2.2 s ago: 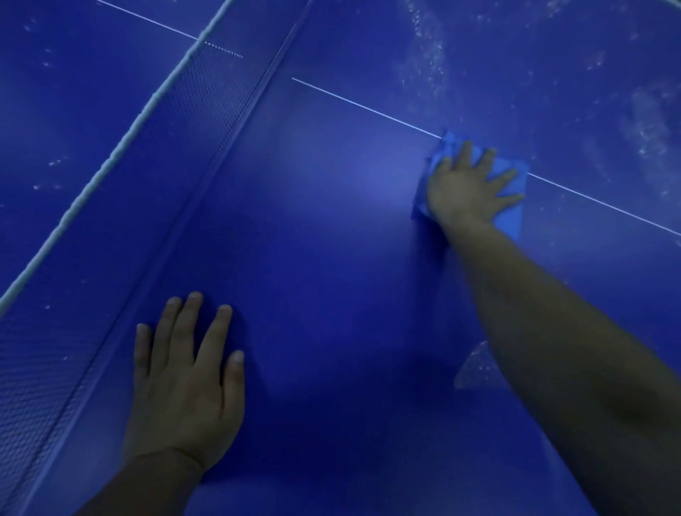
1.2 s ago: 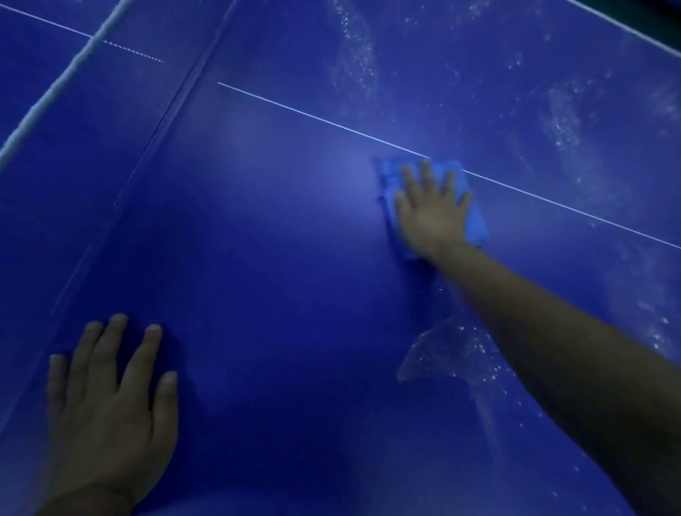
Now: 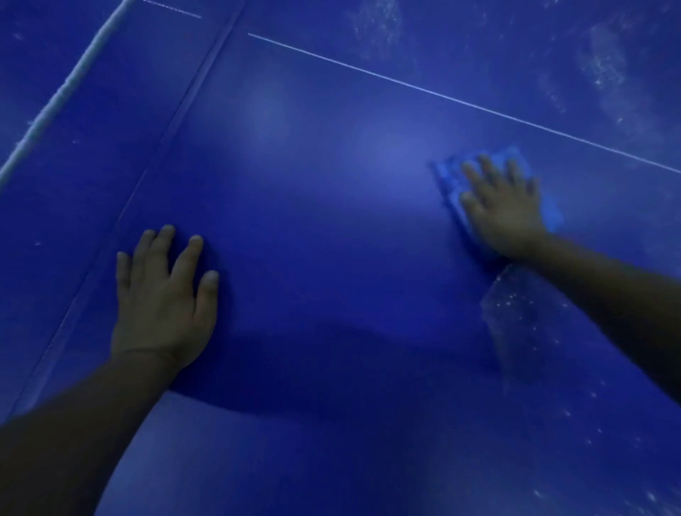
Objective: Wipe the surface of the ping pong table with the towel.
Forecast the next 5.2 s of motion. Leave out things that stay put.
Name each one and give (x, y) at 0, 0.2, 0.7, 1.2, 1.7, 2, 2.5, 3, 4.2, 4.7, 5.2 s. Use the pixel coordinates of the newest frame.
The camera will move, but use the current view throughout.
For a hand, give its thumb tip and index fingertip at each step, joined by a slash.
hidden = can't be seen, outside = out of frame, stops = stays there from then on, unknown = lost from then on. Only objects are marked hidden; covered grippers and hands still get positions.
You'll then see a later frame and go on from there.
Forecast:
folded blue towel: (498, 200) (447, 273) (491, 296) (543, 327) (565, 406) (610, 484) outside outside outside (600, 344) (550, 229)
left hand: (210, 270)/(189, 236) (210, 273)/(187, 237) (308, 448)/(301, 383) (318, 462)/(314, 401) (319, 463)/(315, 400) (326, 468)/(321, 398) (325, 467)/(320, 401) (324, 471)/(318, 403) (334, 483)/(333, 407) (478, 354)/(443, 301) (473, 322)/(448, 280)
right hand: (461, 189)/(467, 159) (409, 279)/(402, 241) (449, 294)/(449, 256) (501, 321)/(500, 281) (523, 391)/(532, 350) (560, 456)/(574, 407) outside outside outside/(524, 509) (571, 351)/(555, 310) (528, 229)/(512, 198)

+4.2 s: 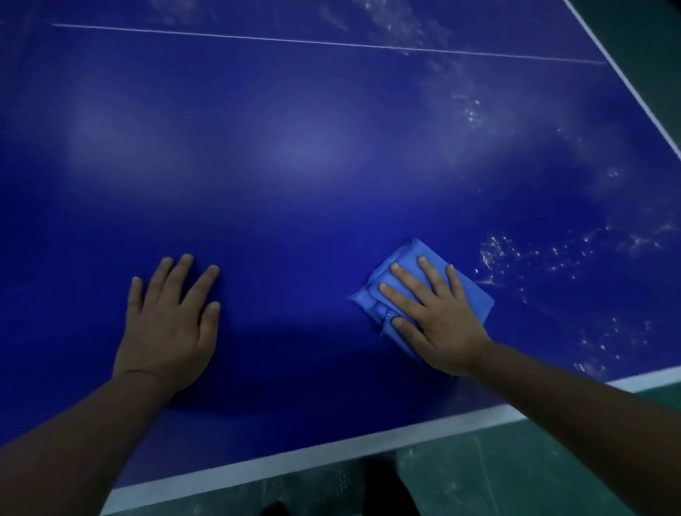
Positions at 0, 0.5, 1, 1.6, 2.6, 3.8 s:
folded blue towel: (422, 302) (402, 163) (354, 106) (331, 72) (425, 74) (475, 77)
left hand: (212, 302)/(208, 266) (295, 179)/(273, 165) (300, 172)/(280, 156) (296, 183)/(279, 163) (298, 179)/(278, 166) (298, 175)/(276, 162)
right hand: (395, 317)/(382, 287) (384, 174)/(368, 154) (334, 108)/(320, 94) (307, 64)/(305, 50) (403, 71)/(402, 52) (444, 87)/(446, 65)

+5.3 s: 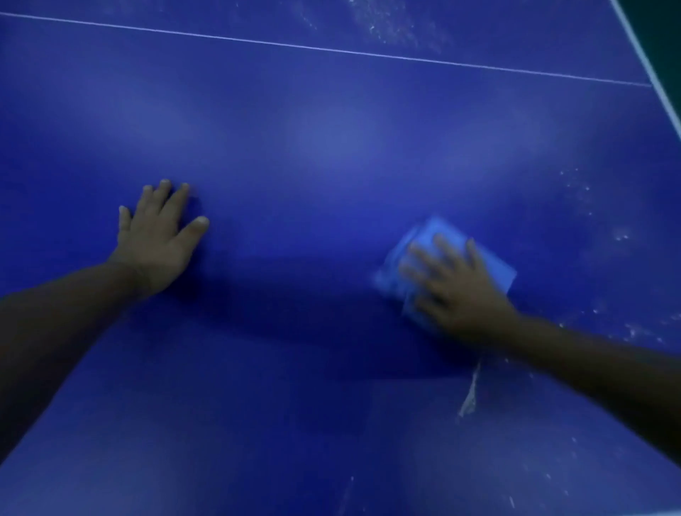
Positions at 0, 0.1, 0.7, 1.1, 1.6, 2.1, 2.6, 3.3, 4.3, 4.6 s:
folded blue towel: (445, 277) (493, 242) (419, 355) (433, 388) (405, 442) (487, 494) (420, 487) (432, 455) (466, 502) (580, 502)
left hand: (200, 222)/(182, 189) (196, 244)/(179, 207) outside/(144, 453) outside/(147, 452) outside/(146, 452) outside/(144, 452) outside/(133, 453) outside/(137, 467) (338, 511)/(325, 436) outside/(334, 441)
right hand: (412, 295)/(398, 258) (457, 228)/(465, 199) (376, 346)/(384, 302) (393, 373)/(405, 328) (359, 429)/(370, 379) (444, 451)/(475, 416) (364, 470)/(386, 415) (398, 414)/(434, 385) (427, 485)/(435, 429) (546, 460)/(574, 429)

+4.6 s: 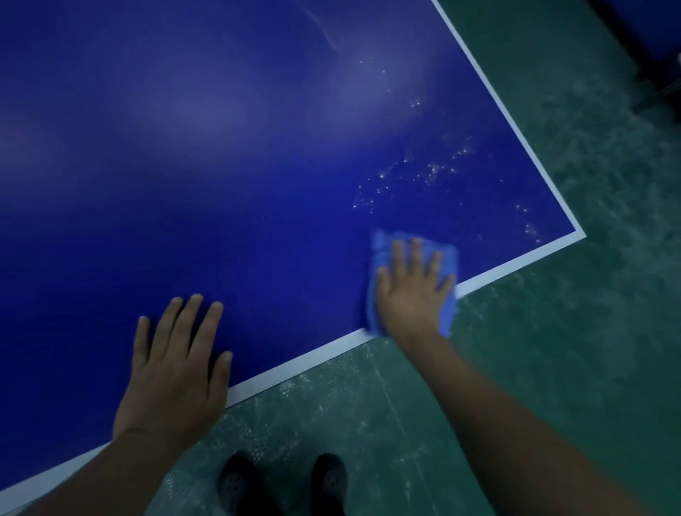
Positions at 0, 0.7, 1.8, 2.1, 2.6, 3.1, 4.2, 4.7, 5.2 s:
folded blue towel: (413, 285) (279, 230) (394, 267) (404, 260) (383, 285) (421, 265) (440, 228) (398, 213) (340, 88)
left hand: (223, 353)/(211, 312) (225, 341)/(212, 322) (222, 350)/(207, 321) (206, 351)/(193, 319) (115, 402)/(100, 375) (125, 401)/(106, 374) (311, 327)/(280, 310) (317, 257)/(294, 252) (282, 101)/(252, 87)
right hand: (385, 267)/(400, 241) (240, 214)/(253, 183) (360, 251)/(372, 223) (371, 249)/(376, 219) (350, 280)/(352, 246) (388, 249)/(401, 222) (417, 237)/(404, 208) (383, 234)/(358, 218) (326, 101)/(303, 91)

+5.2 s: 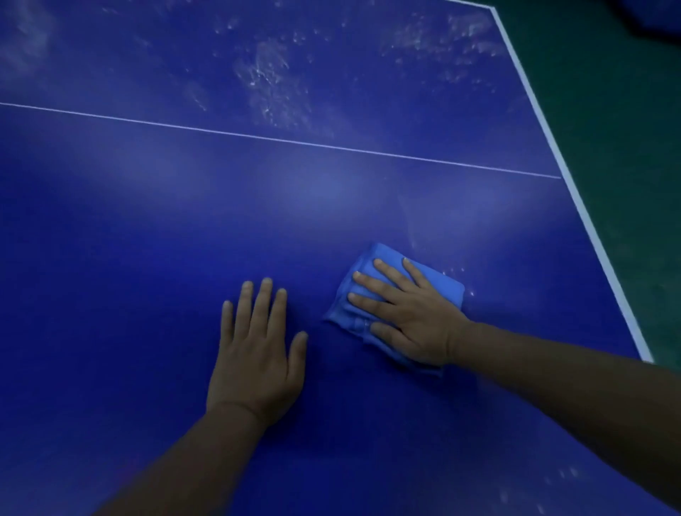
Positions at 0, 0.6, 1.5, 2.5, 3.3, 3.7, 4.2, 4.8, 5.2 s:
folded blue towel: (398, 307) (396, 207) (432, 202) (425, 275) (519, 219) (490, 318) (486, 466) (551, 514) outside
left hand: (301, 330)/(282, 289) (303, 318)/(288, 299) (304, 317)/(282, 301) (300, 326)/(287, 297) (300, 324)/(285, 294) (304, 325)/(287, 292) (306, 330)/(284, 295) outside outside
right hand: (372, 322)/(352, 294) (366, 207)/(362, 180) (407, 195)/(409, 174) (398, 290)/(382, 261) (490, 203)/(495, 182) (465, 344)/(440, 311) (454, 500)/(426, 452) (499, 508)/(490, 447) outside

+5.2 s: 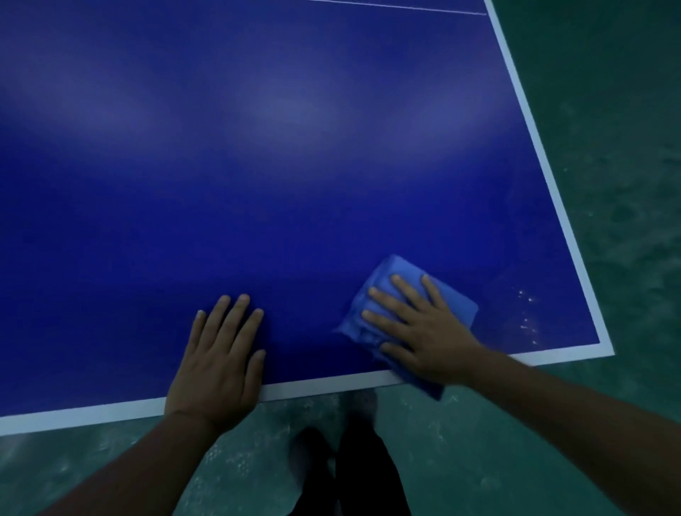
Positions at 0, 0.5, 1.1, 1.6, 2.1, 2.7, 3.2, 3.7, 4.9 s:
folded blue towel: (410, 322) (401, 346) (456, 313) (513, 322) (586, 305) (508, 336) (528, 331) (487, 333) (422, 346)
left hand: (262, 345)/(253, 315) (260, 346)/(253, 313) (257, 350)/(247, 312) (409, 362)/(392, 326) (410, 355)/(385, 324) (416, 352)/(385, 326) (410, 355)/(385, 325) (415, 347)/(382, 319) (328, 357)/(312, 342)
right hand: (383, 339)/(367, 306) (375, 363)/(360, 328) (425, 306)/(426, 275) (481, 319)/(477, 286) (558, 286)/(569, 260) (475, 332)/(475, 299) (499, 334)/(497, 298) (450, 324)/(459, 291) (385, 344)/(391, 311)

